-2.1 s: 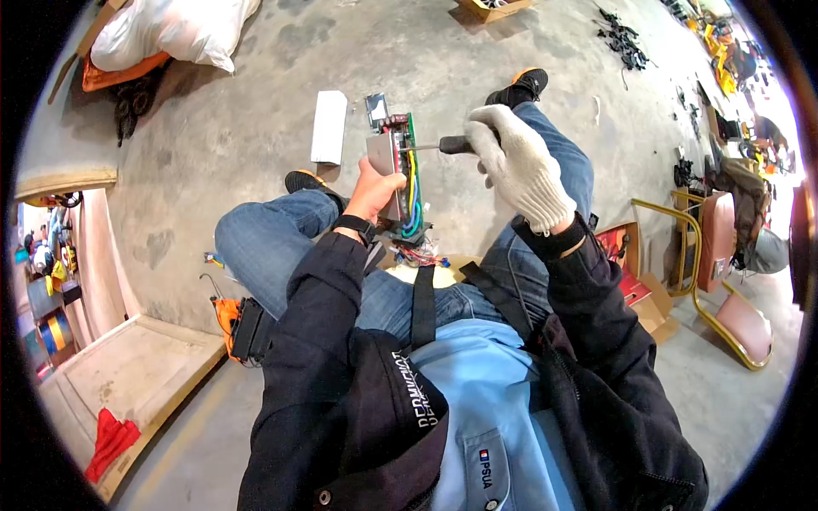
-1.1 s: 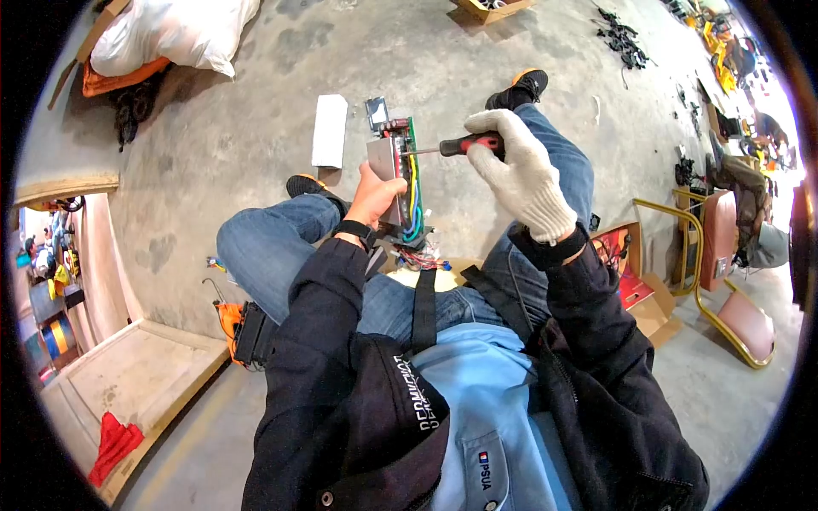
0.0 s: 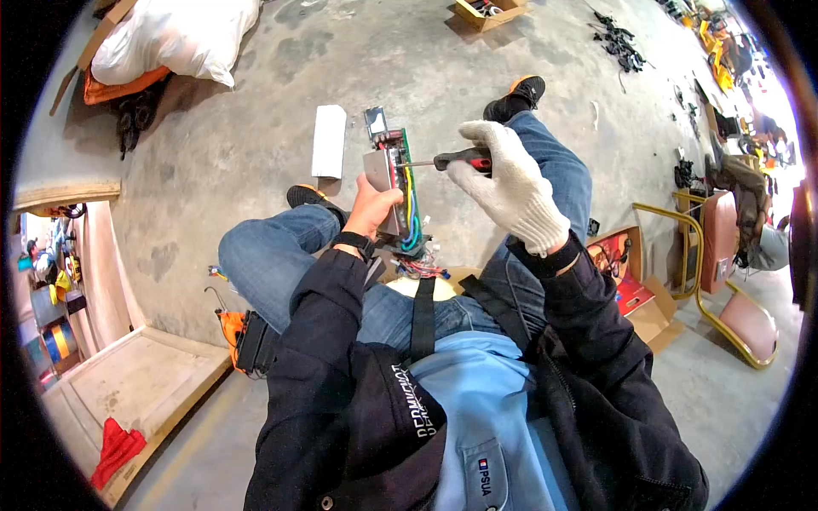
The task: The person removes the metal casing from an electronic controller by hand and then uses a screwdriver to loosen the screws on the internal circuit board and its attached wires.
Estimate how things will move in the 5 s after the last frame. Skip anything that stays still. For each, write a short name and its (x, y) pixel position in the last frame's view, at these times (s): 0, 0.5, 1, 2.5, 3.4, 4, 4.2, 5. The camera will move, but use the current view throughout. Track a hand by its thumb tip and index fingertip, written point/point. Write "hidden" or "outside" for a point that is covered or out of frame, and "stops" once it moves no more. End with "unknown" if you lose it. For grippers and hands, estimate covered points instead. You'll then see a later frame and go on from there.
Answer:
black and red screwdriver: (444, 161) (442, 159) (442, 160) (484, 126) (398, 160) (404, 167) (408, 165) (417, 157)
left hand: (401, 190)/(385, 172) (401, 190)/(382, 173) (398, 190)/(382, 173) (399, 188)/(381, 170) (412, 187)/(385, 165) (419, 193)/(387, 174) stops
right hand: (471, 158)/(470, 133) (466, 161)/(461, 134) (471, 159)/(465, 135) (509, 148)/(497, 149) (410, 168)/(409, 152) (417, 171)/(417, 157) (418, 170)/(420, 158) (418, 171)/(424, 154)

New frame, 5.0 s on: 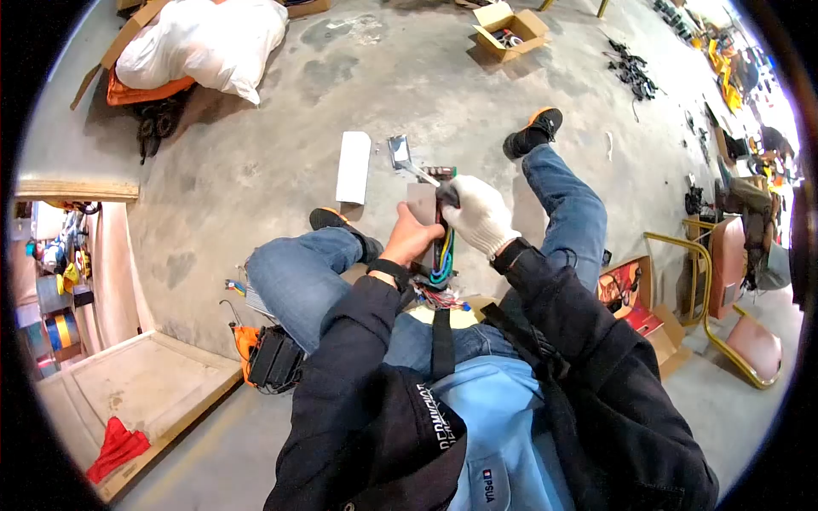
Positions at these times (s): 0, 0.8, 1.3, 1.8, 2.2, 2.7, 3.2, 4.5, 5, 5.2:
electronic controller circuit board with wires: (437, 227) (427, 206) (431, 208) (437, 215) (440, 224) stops
black and red screwdriver: (445, 192) (455, 229) (458, 213) (460, 218) (464, 227) stops
left hand: (441, 225)/(416, 203) (429, 211)/(413, 192) (434, 212)/(418, 199) (439, 220)/(427, 202) (425, 202)/(398, 175) (434, 210)/(431, 203) (431, 209)/(427, 206) (429, 209)/(425, 205) stops
right hand: (446, 205)/(451, 189) (445, 246)/(442, 241) (444, 235)/(453, 221) (447, 244)/(455, 229) (449, 247)/(458, 239) stops

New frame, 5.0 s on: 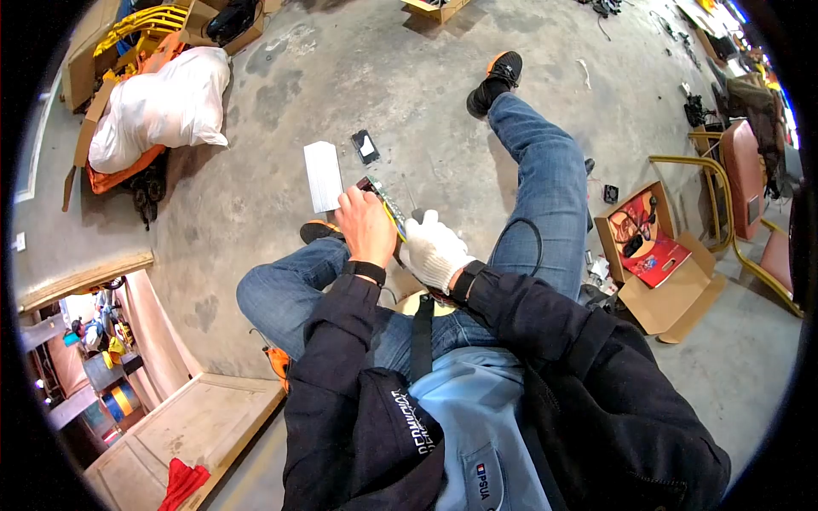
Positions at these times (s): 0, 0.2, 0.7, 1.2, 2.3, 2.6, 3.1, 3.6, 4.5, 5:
electronic controller circuit board with wires: (395, 220) (394, 220) (395, 222) (394, 222) (395, 220) (397, 219) (431, 198) (429, 201) (397, 205) (381, 223)
black and red screwdriver: (418, 215) (418, 216) (418, 216) (417, 215) (420, 213) (423, 210) (454, 197) (450, 198) (422, 204) (407, 218)
left hand: (377, 204)/(372, 202) (375, 204)/(369, 202) (376, 207)/(372, 205) (380, 209)/(374, 204) (367, 199)/(360, 200) (352, 194)/(353, 197) (366, 195)/(366, 194) (374, 185)/(371, 182) (400, 200)/(378, 196) (379, 221)/(369, 200)
right hand: (414, 240)/(416, 231) (411, 242)/(415, 232) (410, 242)/(415, 232) (412, 239)/(415, 231) (410, 239)/(417, 230) (412, 234)/(420, 225) (433, 210)/(446, 206) (431, 213)/(445, 210) (403, 227)/(414, 216) (389, 248)/(400, 233)

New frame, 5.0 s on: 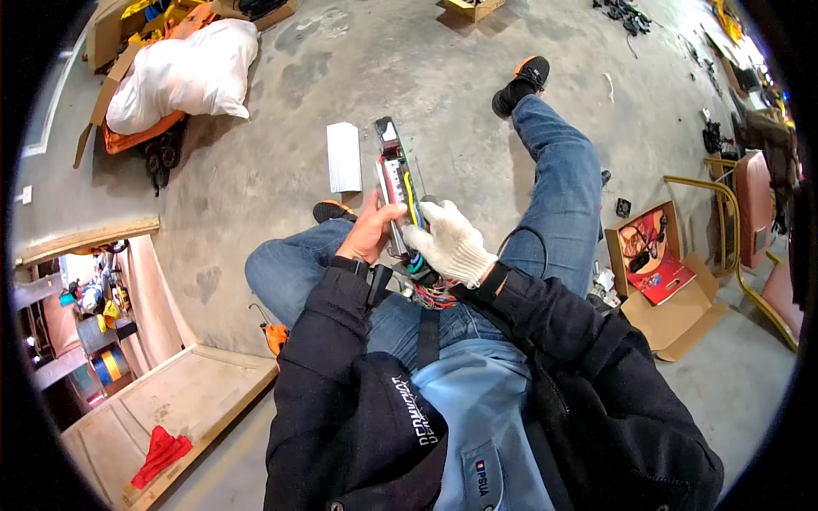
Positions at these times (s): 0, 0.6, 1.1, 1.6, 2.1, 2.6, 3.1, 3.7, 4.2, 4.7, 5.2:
black and red screwdriver: (429, 202) (450, 213) (473, 162) (434, 181) (423, 185) (411, 187) (401, 183) (393, 179) (405, 174) (399, 177) (405, 172)
right hand: (409, 229)/(421, 215) (443, 223)/(434, 202) (489, 177)/(488, 141) (459, 188)/(466, 156) (443, 193)/(450, 162) (425, 188)/(442, 168) (405, 174)/(410, 154) (394, 182)/(400, 161) (415, 165)/(422, 145) (403, 181)/(406, 157) (422, 159)/(419, 145)

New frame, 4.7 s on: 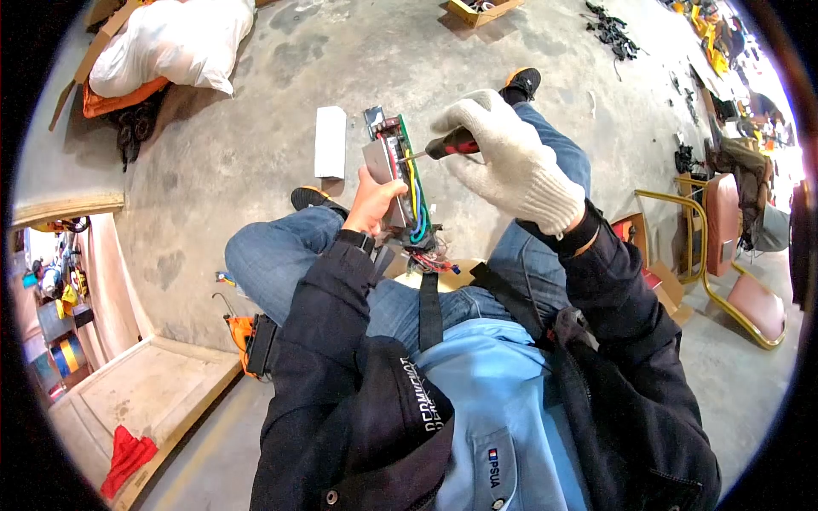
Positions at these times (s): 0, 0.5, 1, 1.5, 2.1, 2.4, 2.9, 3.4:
right hand: (443, 152)/(447, 130) (458, 136)/(457, 123) (444, 147)/(446, 124) (463, 139)/(463, 122) (462, 138)/(454, 120) (467, 135)/(458, 116) (455, 141)/(450, 123) (470, 135)/(466, 117)

